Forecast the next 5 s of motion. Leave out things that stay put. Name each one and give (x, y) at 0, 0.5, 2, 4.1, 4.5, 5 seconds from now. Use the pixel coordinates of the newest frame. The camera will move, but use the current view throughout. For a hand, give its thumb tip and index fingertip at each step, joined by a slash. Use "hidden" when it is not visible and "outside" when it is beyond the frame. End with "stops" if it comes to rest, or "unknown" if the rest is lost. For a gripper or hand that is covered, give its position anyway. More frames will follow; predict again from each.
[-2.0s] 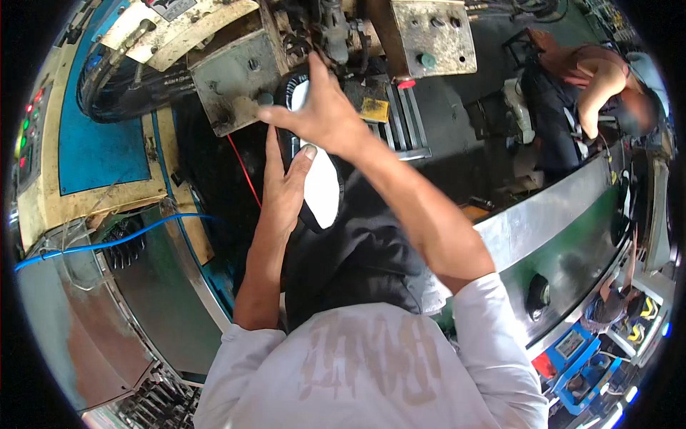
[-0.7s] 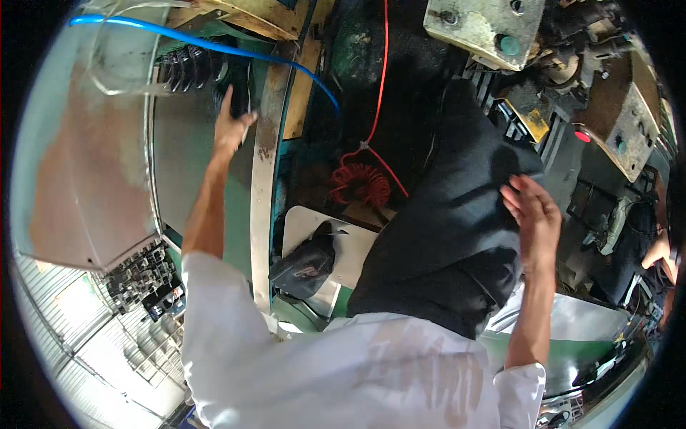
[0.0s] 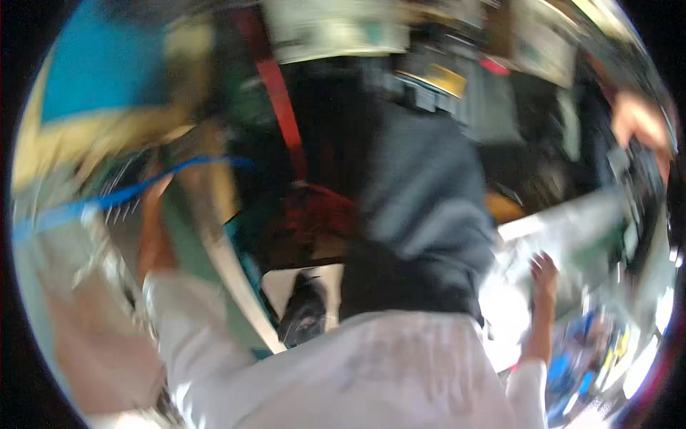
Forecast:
black leather shoe with white insole: hidden (443, 340) (509, 250) (483, 227) (485, 229) (565, 178)
left hand: (167, 163)/(156, 155) (311, 161)/(314, 146) (542, 203)/(545, 181) (477, 187)/(463, 157) (478, 168)/(479, 158) outside
right hand: (545, 260)/(543, 252) (428, 358)/(446, 364) (492, 279)/(508, 246) (458, 289)/(479, 258) (466, 286)/(470, 268) (535, 245)/(555, 217)

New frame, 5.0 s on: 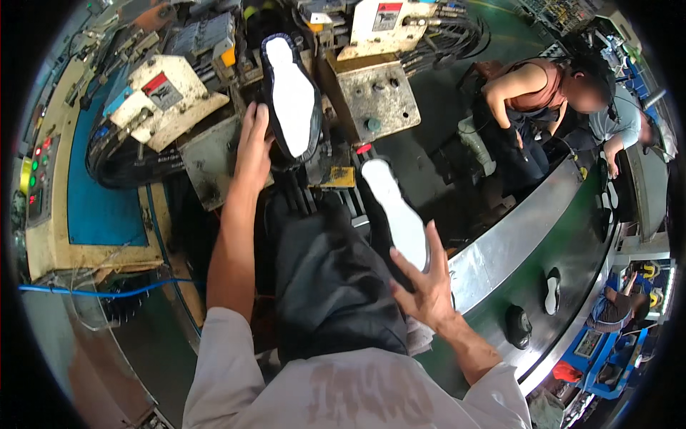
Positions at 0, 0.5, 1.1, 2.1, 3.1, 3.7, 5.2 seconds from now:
black leather shoe with white insole: (292, 99) (234, 174) (239, 295) (273, 197) (184, 347) (145, 334) hidden
black leather shoe with white insole: (396, 218) (302, 63) (290, 76) (271, 28) hidden hidden hidden
left hand: (258, 106)/(270, 101) (206, 183)/(230, 161) (221, 290)/(226, 267) (264, 227)/(260, 195) (202, 351)/(178, 341) (170, 357)/(154, 342) (398, 301)/(408, 293)
right hand: (396, 283)/(393, 254) (305, 126)/(295, 88) (289, 139)/(284, 101) (262, 63)/(258, 31) (307, 242)/(304, 240) (440, 219)/(439, 213) (434, 396)/(448, 397)

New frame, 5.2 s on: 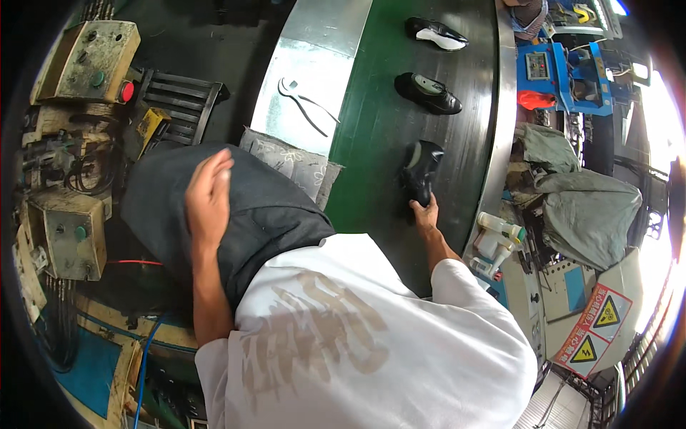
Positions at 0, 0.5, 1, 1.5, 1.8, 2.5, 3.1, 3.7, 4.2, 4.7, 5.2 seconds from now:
black leather shoe with white insole: hidden hidden hidden hidden hidden hidden hidden (46, 153) (46, 153) (68, 239) (131, 270)
black leather shoe with white insole: (421, 172) (260, 138) (186, 223) (194, 217) (198, 214) (202, 204) (202, 210) (178, 198) (126, 138) hidden hidden
left hand: (224, 170)/(226, 152) (191, 85)/(220, 69) (126, 211)/(127, 202) (135, 201)/(135, 195) (140, 192)/(138, 184) (151, 202)/(151, 178) (166, 201)/(152, 193) (134, 195)/(132, 185) (31, 212)/(37, 205) (49, 291)/(45, 258) (107, 313)/(108, 283)
right hand: (411, 201)/(427, 190) (305, 171)/(326, 110) (163, 220)/(150, 173) (151, 200)/(144, 170) (153, 195)/(150, 167) (158, 182)/(161, 159) (173, 184)/(177, 166) (236, 233)/(194, 228) (179, 183)/(143, 169) unknown

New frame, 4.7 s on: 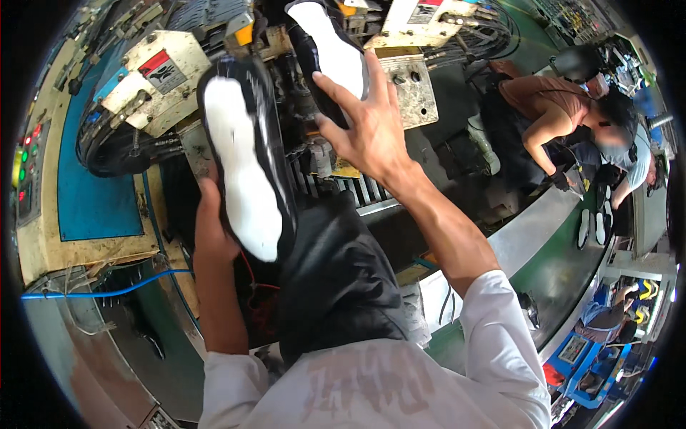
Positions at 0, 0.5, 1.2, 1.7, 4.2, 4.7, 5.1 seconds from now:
black leather shoe with white insole: (247, 161) (254, 250) (276, 221) (286, 204) hidden hidden hidden
black leather shoe with white insole: (330, 59) (313, 61) hidden hidden hidden hidden hidden
black leather shoe with white insole: (488, 352) (488, 352) (488, 352) (488, 352) (488, 352) (490, 354) (461, 339)
left hand: (205, 175)/(234, 153) (231, 271)/(243, 242) (277, 245)/(240, 211) (288, 220)/(256, 193) (169, 298)/(165, 295) (383, 269)/(391, 253) (454, 275)/(459, 242)
right hand: (326, 120)/(320, 77) (305, 124)/(301, 84) (273, 83)/(267, 32) (267, 57)/outside (458, 373)/(485, 368) (471, 348)/(469, 344) (456, 305)/(430, 287)

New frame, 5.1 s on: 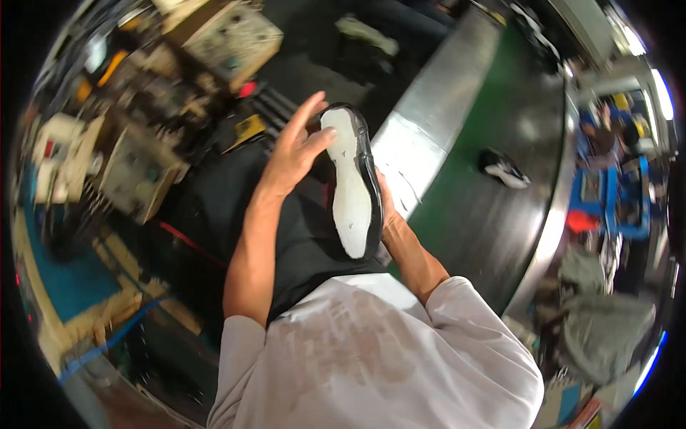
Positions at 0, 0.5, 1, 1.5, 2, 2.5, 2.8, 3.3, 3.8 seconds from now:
black leather shoe with white insole: hidden hidden hidden hidden hidden hidden hidden (148, 79) (126, 113)
black leather shoe with white insole: (352, 182) (287, 209) (294, 216) (295, 216) (303, 219) (294, 214) (282, 209) (280, 179) (157, 56)
left hand: (330, 132)/(323, 102) (236, 182)/(229, 167) (239, 180)/(242, 169) (243, 183)/(249, 167) (258, 195)/(254, 178) (274, 196)/(250, 187) (242, 182)/(231, 173) (191, 160)/(191, 153) (110, 126)/(115, 108)
right hand: (380, 169)/(339, 168) (254, 187)/(264, 154) (257, 193)/(259, 161) (265, 184)/(265, 162) (283, 181)/(281, 171) (297, 233)/(295, 193) (314, 260)/(282, 239) (310, 231)/(286, 210) (175, 100)/(152, 77)

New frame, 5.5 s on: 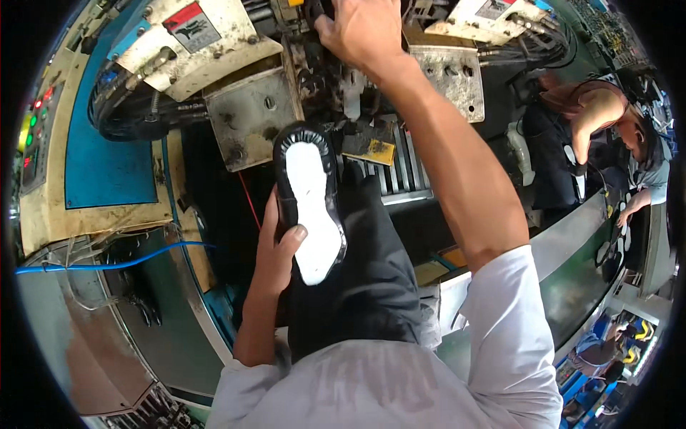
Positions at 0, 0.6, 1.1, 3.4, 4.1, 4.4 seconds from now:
black leather shoe with white insole: (310, 204) (329, 227) (315, 251) hidden hidden hidden
black leather shoe with white insole: (514, 349) (514, 349) (514, 349) (514, 349) (484, 358) (473, 344)
left hand: (300, 230)/(284, 185) (325, 255)/(298, 204) (318, 271)/(269, 218) (173, 275)/(169, 270) (405, 286)/(415, 269) (470, 288)/(482, 264)
right hand: (323, 8)/outside (357, 172)/(329, 150) (326, 295)/(330, 234) (471, 375)/(493, 375) (469, 347)/(479, 352) (448, 322)/(465, 305)

